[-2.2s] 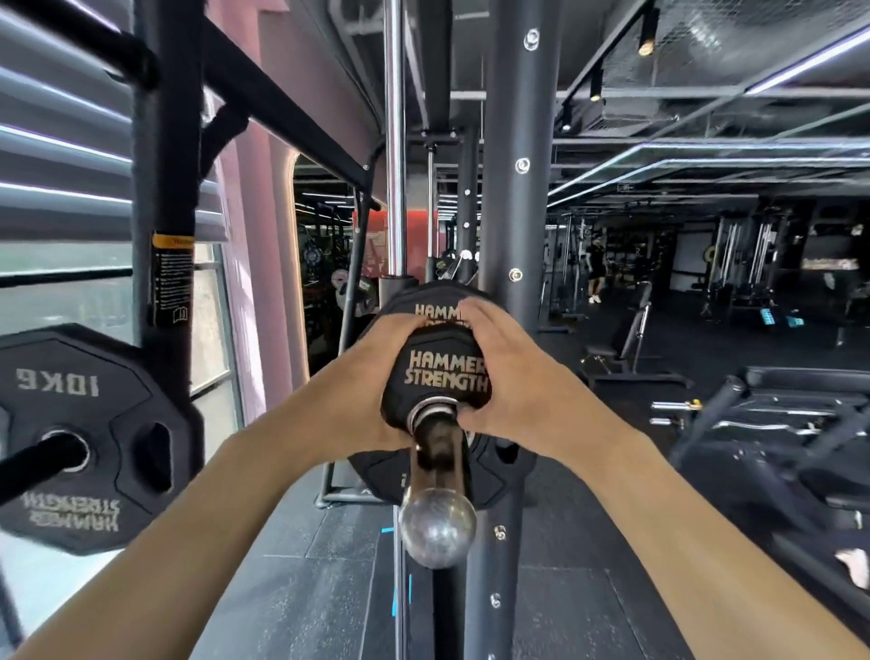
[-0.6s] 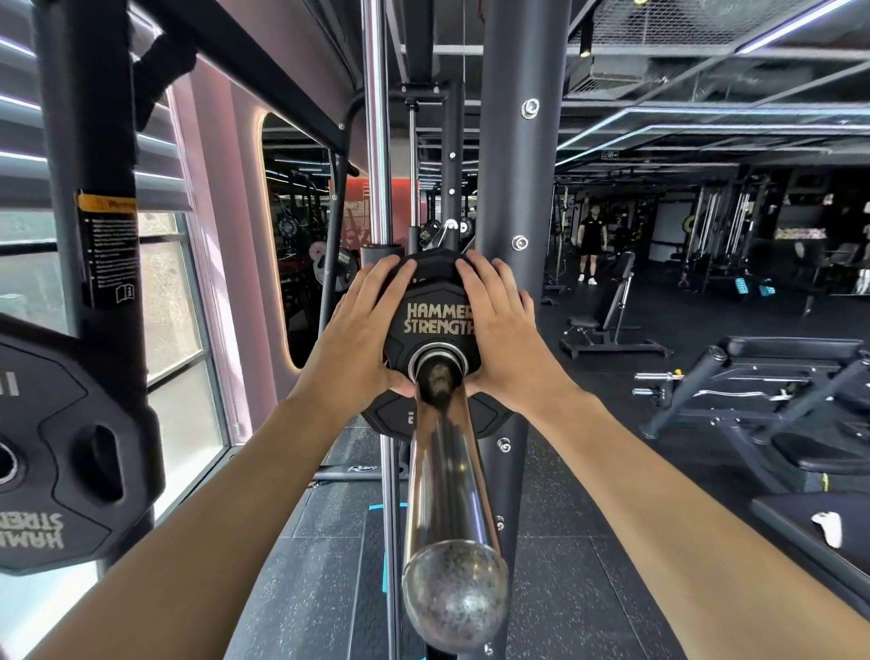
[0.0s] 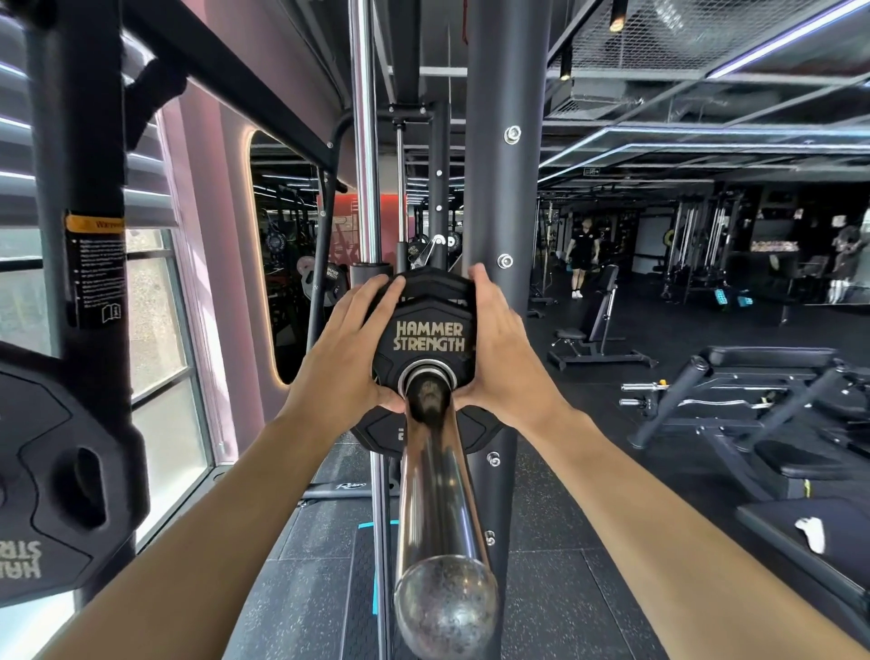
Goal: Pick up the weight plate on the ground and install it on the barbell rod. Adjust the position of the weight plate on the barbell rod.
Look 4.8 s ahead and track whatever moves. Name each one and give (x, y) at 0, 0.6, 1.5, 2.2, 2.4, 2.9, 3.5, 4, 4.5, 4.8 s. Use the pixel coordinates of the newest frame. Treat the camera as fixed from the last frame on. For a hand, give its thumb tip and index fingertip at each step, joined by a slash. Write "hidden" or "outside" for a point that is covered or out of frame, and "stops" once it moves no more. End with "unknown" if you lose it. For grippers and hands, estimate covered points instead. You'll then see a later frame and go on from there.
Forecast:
small black 2.5 kg weight plate: (428, 378) (427, 385) (512, 409) hidden hidden hidden hidden hidden hidden hidden
black 5 kg weight plate: (427, 365) (427, 371) (533, 394) hidden hidden hidden hidden hidden hidden hidden
left hand: (407, 406)/(394, 274) (414, 405)/(395, 279) (750, 554)/(667, 487) (709, 454)/(657, 417) (675, 426)/(631, 399) (651, 383)/(616, 368) (589, 354)/(562, 344) (534, 333)/(514, 328) (526, 316)/(509, 310) (517, 305)/(501, 300)
right hand: (431, 407)/(480, 267) (435, 410)/(470, 283) (810, 541)/(783, 472) (723, 455)/(718, 427) (690, 431)/(687, 411) (664, 385)/(662, 373) (596, 359)/(593, 347) (539, 332)/(538, 326) (530, 316)/(527, 311) (521, 303)/(515, 296)

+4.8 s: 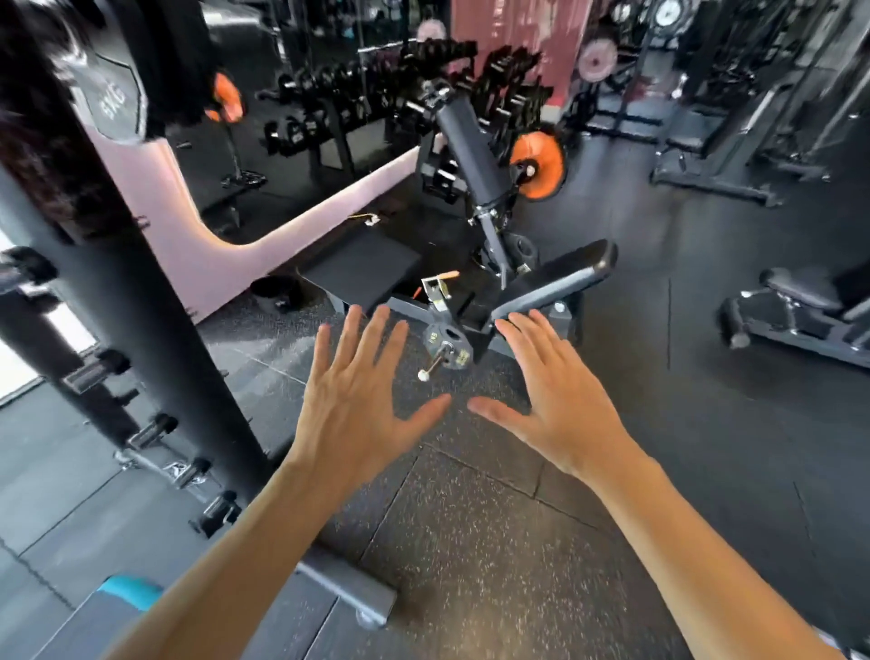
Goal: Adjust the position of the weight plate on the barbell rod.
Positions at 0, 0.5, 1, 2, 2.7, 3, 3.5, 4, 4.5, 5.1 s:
small black 2.5 kg weight plate: hidden (184, 16) (184, 16) outside (179, 22) (181, 28) (180, 27) (184, 25) (170, 33) (166, 31)
black 5 kg weight plate: (174, 57) (174, 57) (174, 57) (160, 1) (158, 19) (160, 20) (163, 17) (170, 9) (162, 15) (161, 16)
black 5 kg weight plate: (109, 61) (109, 61) (109, 61) (100, 15) (74, 18) (69, 12) (78, 2) outside stops
left hand: (446, 393)/(400, 322) (420, 231)/(372, 197) (352, 140)/(300, 110) outside outside outside (79, 27)/outside outside (194, 28)/outside (203, 70)/outside
right hand: (471, 398)/(502, 316) (429, 223)/(434, 176) (357, 132)/(346, 86) outside (219, 5)/outside (225, 14)/outside (226, 18)/outside (226, 18)/outside outside outside

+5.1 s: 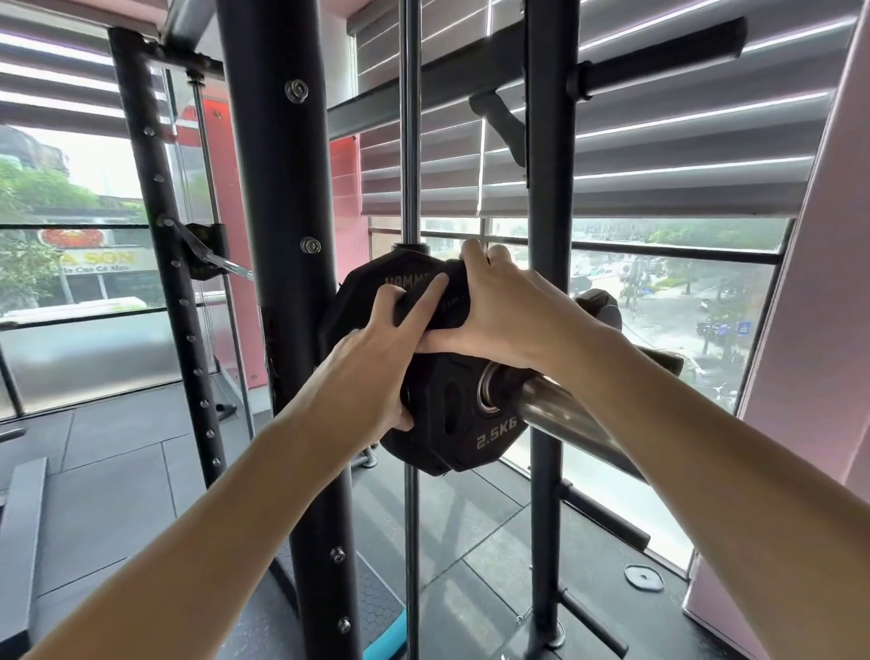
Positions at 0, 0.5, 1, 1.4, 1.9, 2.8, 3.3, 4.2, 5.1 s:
small black 2.5 kg weight plate: (478, 385) (480, 384) (480, 384) (480, 384) (480, 384) (480, 384) (484, 381) (450, 366) (438, 360)
black 5 kg weight plate: (446, 370) (408, 355) (403, 345) (403, 347) (406, 346) (410, 346) (427, 358) (422, 349) (419, 345)
left hand: (410, 430)/(439, 271) (402, 400)/(403, 270) (375, 377)/(379, 261) (378, 298)/(382, 257) (383, 290)/(381, 259) (392, 299)/(387, 258) (494, 393)/(487, 293) (441, 389)/(422, 291) (429, 357)/(408, 288)
right hand: (410, 349)/(455, 257) (394, 339)/(425, 256) (423, 292)/(413, 246) (397, 297)/(418, 261) (406, 293)/(427, 259) (414, 290)/(429, 253) (479, 273)/(457, 276) (495, 363)/(456, 245) (462, 352)/(465, 242)

